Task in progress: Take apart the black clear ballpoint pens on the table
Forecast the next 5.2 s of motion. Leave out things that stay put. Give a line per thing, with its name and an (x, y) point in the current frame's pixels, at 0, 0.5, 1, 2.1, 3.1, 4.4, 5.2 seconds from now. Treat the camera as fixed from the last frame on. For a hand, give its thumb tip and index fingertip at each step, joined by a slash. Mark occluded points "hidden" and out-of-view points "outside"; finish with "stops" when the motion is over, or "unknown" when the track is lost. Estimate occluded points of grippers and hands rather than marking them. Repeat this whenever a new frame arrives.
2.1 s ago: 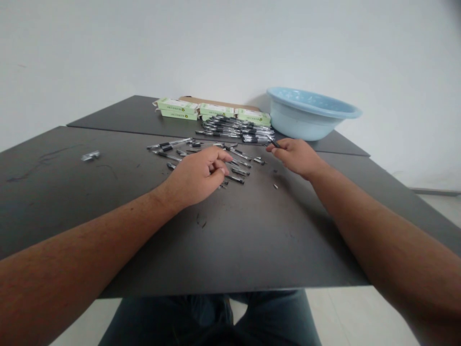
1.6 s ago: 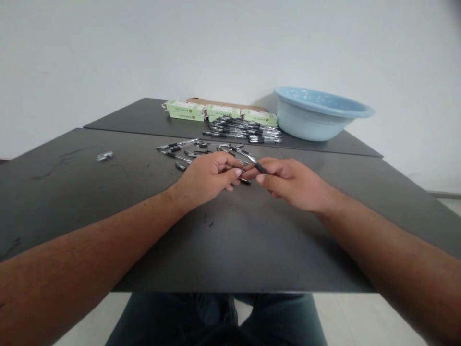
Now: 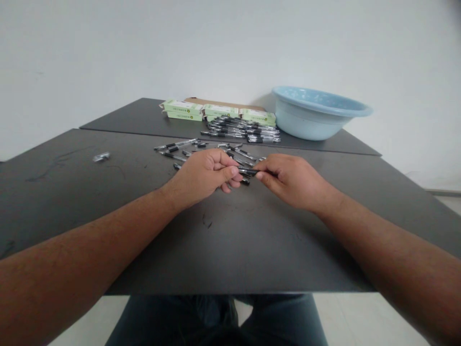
black clear ballpoint pen: (256, 171) (253, 174) (250, 166) (260, 154) (233, 126) hidden hidden
left hand: (244, 170)/(237, 169) (240, 174)/(238, 168) (237, 166)/(235, 164) (228, 161)/(226, 151) (228, 169)/(233, 168) (225, 164)/(228, 161) (224, 165)/(228, 161)
right hand: (259, 175)/(251, 175) (258, 177)/(250, 176) (264, 171)/(262, 172) (272, 158)/(269, 158) (242, 129)/(239, 128) (261, 136)/(260, 143) (258, 156)/(254, 155)

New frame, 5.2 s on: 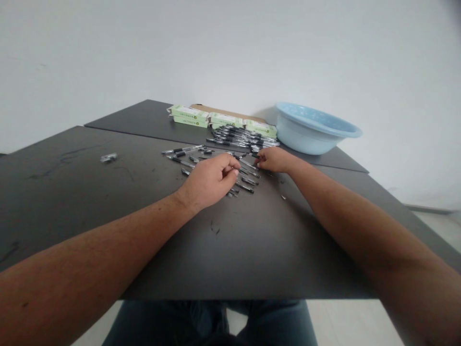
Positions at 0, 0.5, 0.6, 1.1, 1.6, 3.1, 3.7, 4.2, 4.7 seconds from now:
black clear ballpoint pen: (259, 160) (263, 162) (264, 162) (274, 156) (283, 175) (274, 171) (274, 171) (275, 171) (270, 178)
thin pen ink refill: hidden hidden hidden (266, 166) (284, 177) (247, 163) (248, 164) (247, 164) (253, 173)
left hand: (234, 174)/(237, 170) (235, 173)/(238, 169) (235, 173)/(238, 169) (243, 177)/(246, 174) (255, 187)/(252, 183) (230, 161)/(231, 160) (232, 161)/(231, 160) (232, 162)/(231, 160) (241, 175)/(241, 170)
right hand: (260, 166)/(256, 165) (268, 174)/(265, 170) (269, 175)/(265, 171) (270, 177)/(268, 172) (261, 184)/(262, 181) (284, 175)/(277, 173) (284, 175)/(277, 173) (284, 176)/(277, 174) (274, 182)/(266, 179)

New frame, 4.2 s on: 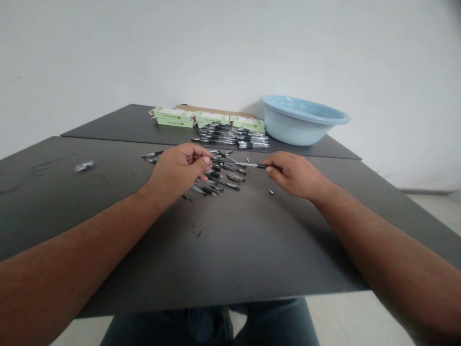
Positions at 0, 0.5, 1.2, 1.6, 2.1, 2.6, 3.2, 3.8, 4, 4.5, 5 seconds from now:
black clear ballpoint pen: (259, 166) (253, 174) (247, 185) (247, 185) (247, 184) (248, 186) stops
thin pen ink refill: (225, 161) (231, 170) hidden hidden hidden hidden hidden hidden hidden hidden hidden
left hand: (211, 160)/(211, 158) (222, 173)/(222, 167) (227, 187)/(227, 186) stops
right hand: (269, 170)/(262, 169) (258, 178)/(251, 175) (250, 189)/(246, 186) (252, 190)/(248, 183) (252, 187)/(250, 186) (250, 189)/(249, 186) (250, 190)/(248, 189) stops

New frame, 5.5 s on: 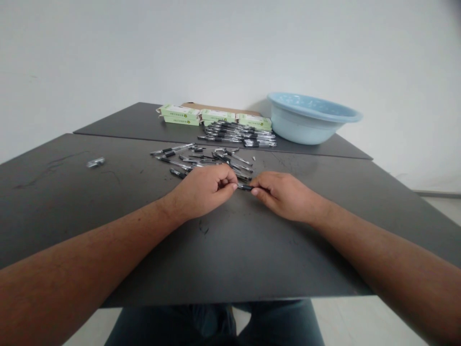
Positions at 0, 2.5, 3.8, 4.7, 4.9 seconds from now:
black clear ballpoint pen: (252, 188) (267, 162) (259, 178) (255, 184) (255, 184)
small silver pen tip: hidden (252, 177) (236, 175) (239, 182) (239, 183)
left hand: (232, 186)/(233, 187) (242, 186)/(241, 178) (237, 177)/(233, 174) (238, 185)/(236, 182) (238, 184)/(236, 182)
right hand: (253, 192)/(249, 192) (253, 177)/(250, 173) (262, 182)/(251, 178) (256, 188)/(245, 181) (256, 186)/(246, 180)

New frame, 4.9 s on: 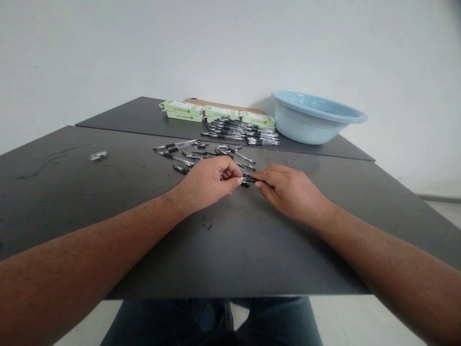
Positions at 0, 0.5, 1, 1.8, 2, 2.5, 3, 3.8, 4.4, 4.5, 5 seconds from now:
right hand: (259, 184)/(250, 178) (260, 186)/(257, 182) (261, 183)/(257, 184) (258, 187)/(256, 183) (259, 185)/(256, 185) (257, 188)/(255, 183) (257, 185)/(255, 186) (256, 189)/(251, 185) (254, 189)/(250, 187) stops

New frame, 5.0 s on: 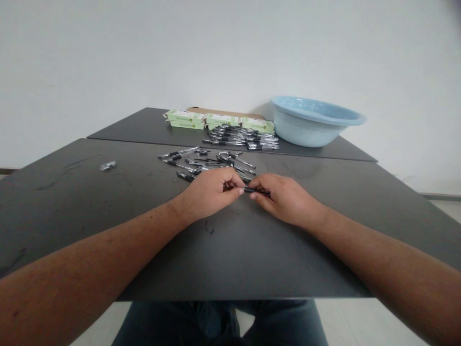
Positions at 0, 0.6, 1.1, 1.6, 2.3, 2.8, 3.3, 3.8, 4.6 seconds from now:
black clear ballpoint pen: (257, 191) (260, 176) (243, 163) (244, 164) (258, 176) (258, 178) (256, 181) (254, 182) (249, 176)
clear pen cap with black clip: hidden hidden hidden hidden (246, 187) (237, 174) (241, 178) (242, 180) hidden
left hand: (241, 191)/(241, 190) (235, 176)/(233, 156) (221, 168)/(223, 149) (222, 168)/(225, 151) (242, 188)/(247, 185) (236, 175)/(235, 172) (238, 179)/(236, 175) (238, 181)/(240, 177) (234, 177)/(233, 172)
right hand: (254, 195)/(248, 191) (256, 183)/(254, 180) (241, 168)/(244, 168) (243, 170)/(245, 169) (253, 190)/(258, 190) (264, 181)/(256, 182) (260, 184)/(252, 184) (258, 185)/(250, 183) (263, 179)/(260, 182)

